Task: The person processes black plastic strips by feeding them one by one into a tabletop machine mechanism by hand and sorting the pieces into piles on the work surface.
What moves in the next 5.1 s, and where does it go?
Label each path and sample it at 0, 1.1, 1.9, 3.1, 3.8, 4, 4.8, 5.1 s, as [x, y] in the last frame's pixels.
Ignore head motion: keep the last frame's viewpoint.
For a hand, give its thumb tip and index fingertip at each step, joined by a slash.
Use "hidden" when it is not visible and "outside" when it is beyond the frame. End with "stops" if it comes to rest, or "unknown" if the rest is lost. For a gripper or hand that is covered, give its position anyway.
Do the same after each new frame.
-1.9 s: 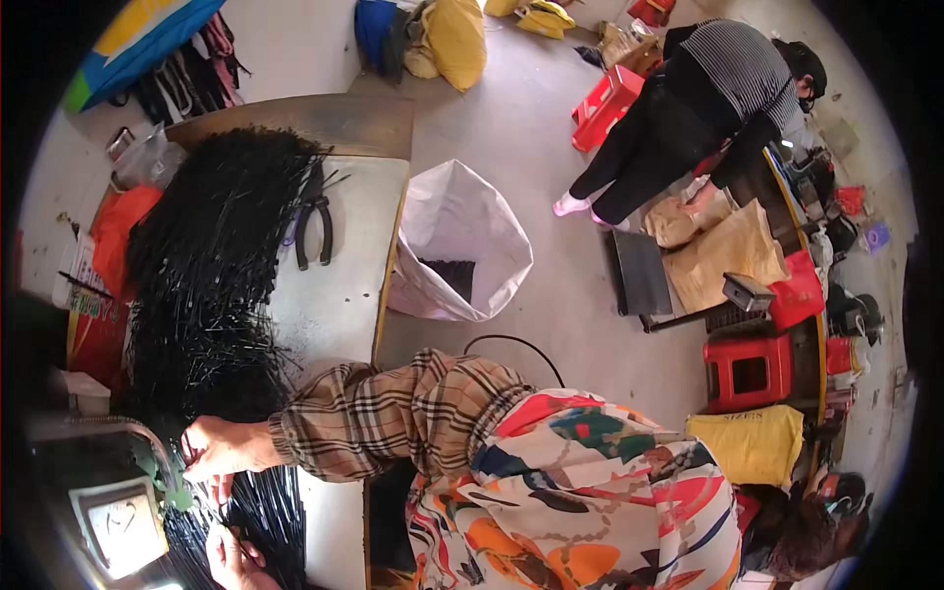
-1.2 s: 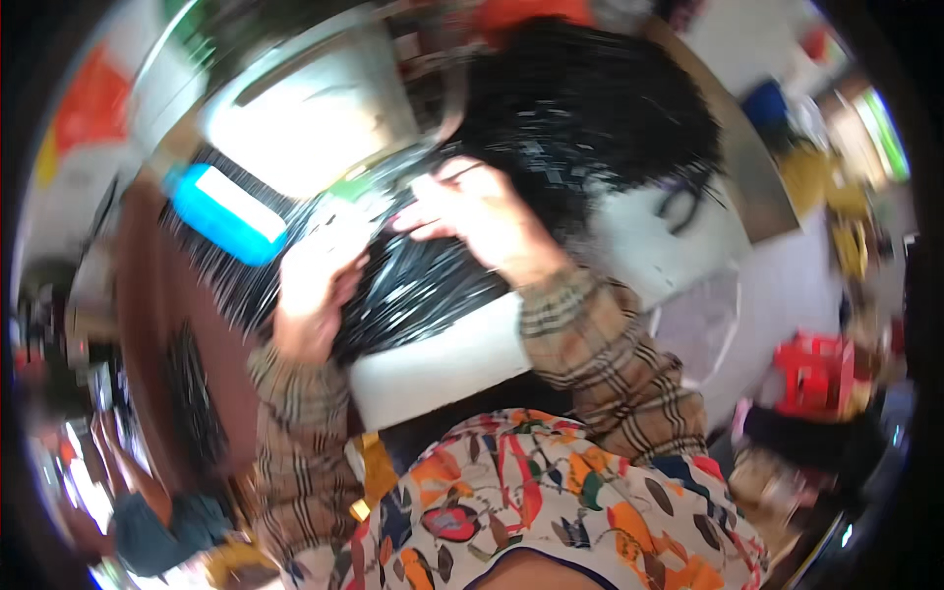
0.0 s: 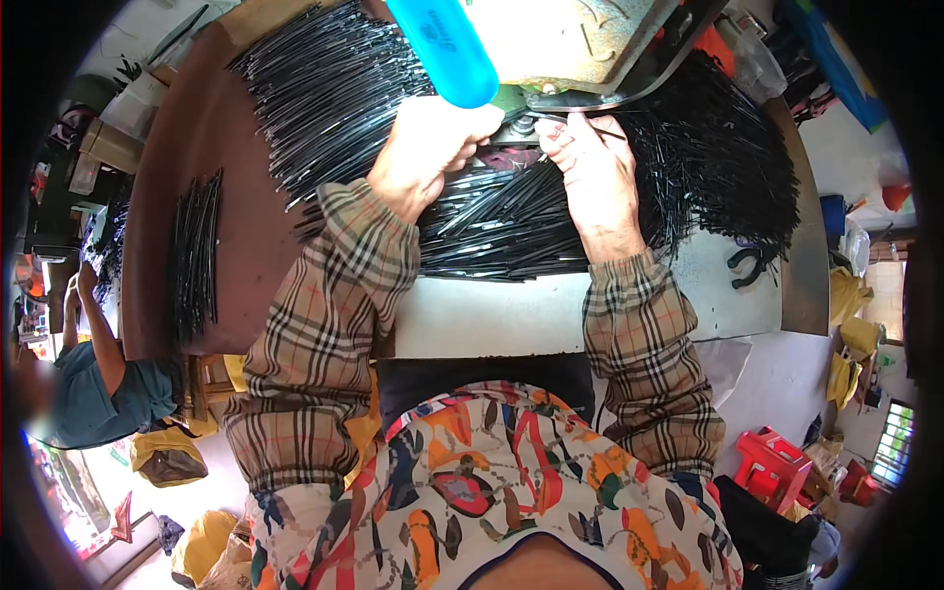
black hinged strip assembly: [531, 118] [529, 112] [496, 246] [423, 226] [481, 240] [481, 241] [496, 215] [500, 214]
thin black rod: hidden hidden hidden hidden [529, 269] [527, 262] [534, 234] [536, 240]
left hand: [495, 119]/[498, 120] [489, 114]/[476, 114] [453, 194]/[458, 178] [447, 160]/[457, 143] [511, 181]/[513, 167] [509, 183]/[512, 167] [525, 152]/[534, 130] [527, 145]/[537, 140]
right hand: [578, 115]/[572, 116] [577, 114]/[570, 115] [533, 321]/[536, 308] [630, 145]/[634, 129] [522, 168]/[517, 169] [523, 161]/[519, 165] [540, 137]/[528, 137] [550, 135]/[530, 137]

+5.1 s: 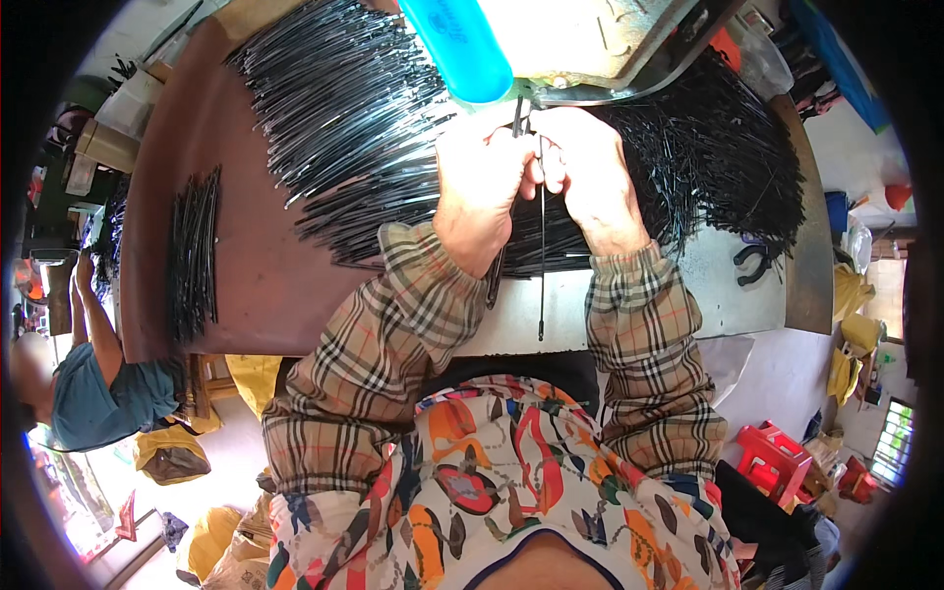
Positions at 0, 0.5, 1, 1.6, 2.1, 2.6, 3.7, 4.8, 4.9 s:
black hinged strip assembly: [506, 209] [510, 214] [500, 224] [475, 216] [469, 217] [495, 232] [505, 214] [186, 229] [191, 228]
thin black rod: [543, 236] [546, 236] [564, 240] [546, 232] [555, 242] [518, 251] [538, 231] [186, 229] [191, 228]
left hand: [533, 139]/[544, 134] [540, 144]/[547, 138] [517, 194]/[529, 193] [494, 204]/[499, 204] [480, 216]/[488, 216] [511, 222]/[516, 210] [523, 189]/[530, 195] [195, 253]/[190, 225] [200, 253]/[193, 225]
right hand: [557, 129]/[536, 130] [564, 136]/[542, 135] [569, 158]/[534, 128] [555, 130]/[535, 131] [563, 154]/[541, 144] [551, 155]/[534, 147] [555, 125]/[530, 130] [567, 256]/[570, 235] [545, 278]/[549, 265]

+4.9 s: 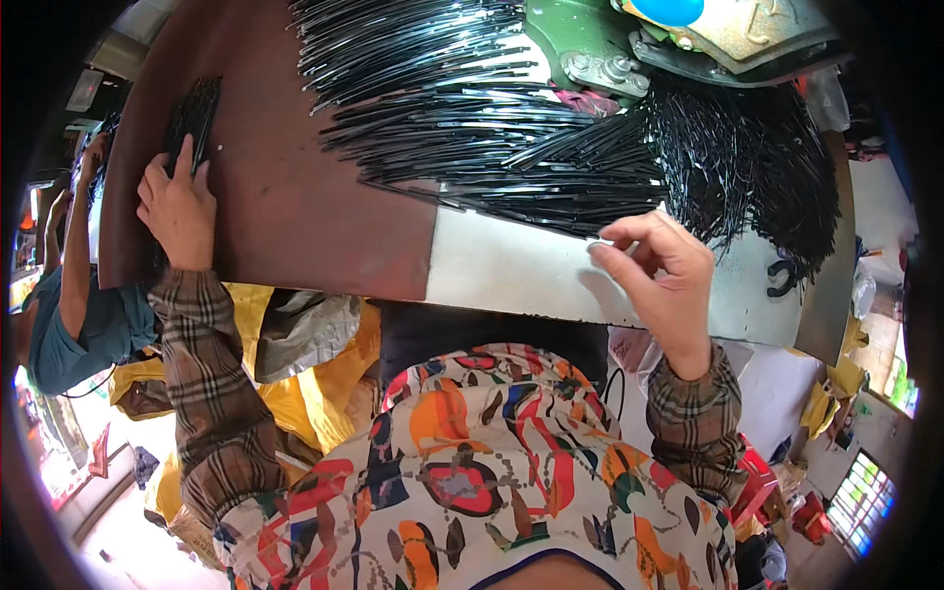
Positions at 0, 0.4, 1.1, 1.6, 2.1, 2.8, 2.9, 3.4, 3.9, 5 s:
long black strip: hidden [488, 216] [500, 205] [590, 197] [687, 174] [579, 93] [583, 91] [581, 92] [575, 87] [595, 80]
short black strip: hidden hidden hidden [709, 235] [713, 267] [630, 88] stops
left hand: [195, 166]/[192, 134] [411, 212]/[421, 199] [386, 194]/[397, 180] [514, 173]/[527, 165] [659, 172]/[675, 162] [585, 94]/[586, 87] [593, 90]/[592, 80] [579, 97]/[575, 83] [574, 88]/[577, 73] [579, 85]/[608, 63]
right hand: [600, 248]/[609, 236] [548, 243]/[563, 219] [636, 222]/[652, 214] [723, 214]/[726, 219] [712, 264]/[712, 258] [638, 120]/[620, 105] [636, 115]/[620, 100] [643, 117]/[631, 100] [631, 106]/[626, 96] [646, 97]/[629, 92]

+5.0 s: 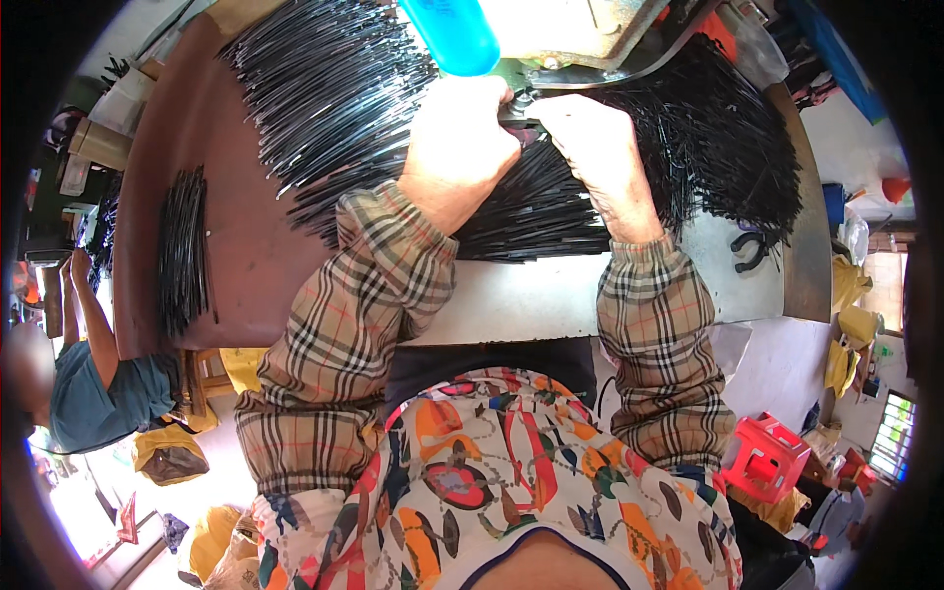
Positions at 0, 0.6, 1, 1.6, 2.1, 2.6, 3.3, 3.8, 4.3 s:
long black strip: [501, 115] [506, 137] [531, 167] [545, 182] [540, 177] [545, 162] [554, 142] stops
short black strip: [534, 109] [544, 128] [575, 139] [581, 154] [556, 138] [564, 133] [570, 110] stops
long black strip: hidden hidden hidden hidden [412, 112] [496, 133] [510, 115] stops
left hand: [489, 124]/[509, 97] [510, 125]/[509, 139] [525, 160]/[532, 157] [409, 137]/[416, 120] [416, 90]/[420, 74] [500, 148]/[508, 132] [515, 124]/[523, 111] [514, 133]/[512, 113] [504, 120]/[506, 105]
right hand: [550, 116]/[538, 115] [542, 144]/[534, 134] [579, 157]/[565, 140] [554, 151]/[545, 146] [521, 148]/[506, 145] [531, 136]/[521, 126] [548, 115]/[529, 112] stops

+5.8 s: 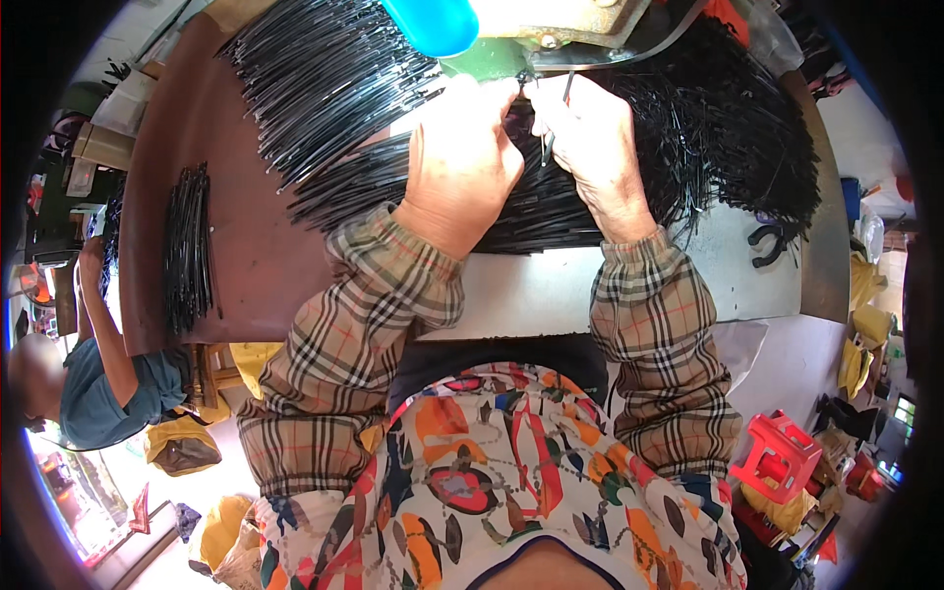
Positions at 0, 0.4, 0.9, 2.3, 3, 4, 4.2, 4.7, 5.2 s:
long black strip: [552, 130] [554, 130] [550, 127] [551, 124] [538, 101] [540, 75] [530, 72] [538, 79] [534, 71]
short black strip: [568, 88] [568, 89] [565, 91] [563, 86] [599, 110] [610, 91] [602, 88] [608, 93] [614, 90]
long black strip: [516, 96] [520, 95] [509, 92] [508, 88] [525, 103] [529, 74] [520, 71] [529, 78] [526, 70]
left hand: [499, 118]/[516, 94] [504, 133]/[520, 92] [492, 111]/[504, 85] [483, 107]/[503, 88] [488, 106]/[485, 117] [509, 66]/[503, 84] [497, 69]/[487, 83] [500, 64]/[506, 81] [484, 55]/[492, 68]
right hand: [541, 94]/[534, 106] [538, 90]/[533, 98] [542, 101]/[534, 110] [543, 94]/[533, 112] [581, 102]/[577, 105] [587, 74]/[574, 82] [585, 73]/[569, 76] [590, 90]/[579, 86] [579, 81]/[575, 73]

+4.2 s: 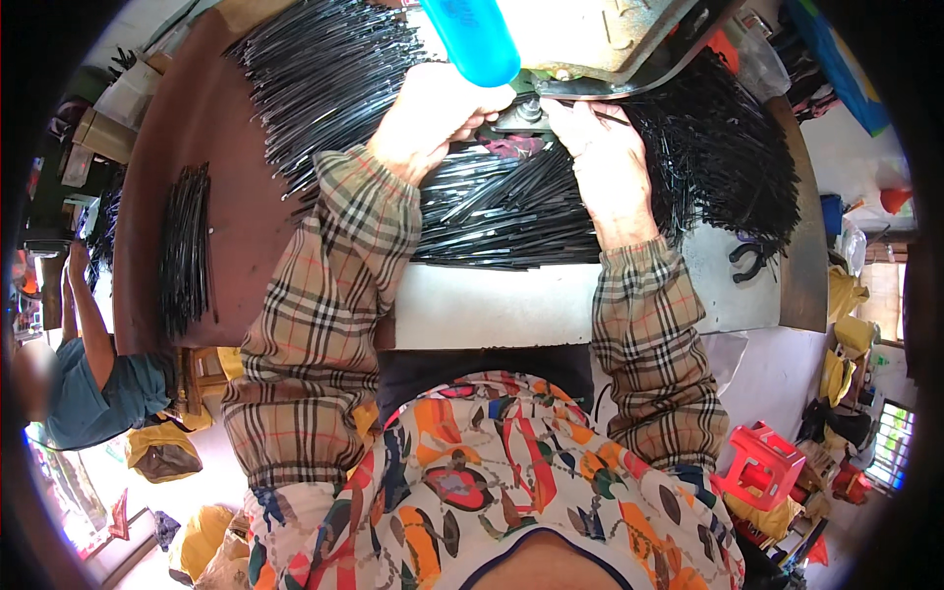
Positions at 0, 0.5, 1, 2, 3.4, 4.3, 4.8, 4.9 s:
long black strip: [537, 97] [543, 104] [541, 96] [496, 226] [495, 227] [508, 192] [503, 214] [500, 215]
long black strip: [528, 96] [534, 102] [534, 95] [490, 236] [491, 219] [504, 191] [495, 202] [493, 203]
left hand: [508, 92]/[498, 105] [510, 88]/[513, 104] [497, 79]/[502, 91] [495, 166]/[500, 140] [530, 166]/[522, 148] [541, 143]/[544, 137] [519, 152]/[534, 150] [515, 176]/[526, 182]
right hand: [588, 101]/[572, 102] [590, 117]/[579, 111] [583, 109]/[578, 100] [716, 200]/[710, 178] [537, 144]/[531, 150] [549, 122]/[533, 125] [563, 142]/[532, 125] [556, 140]/[527, 126]

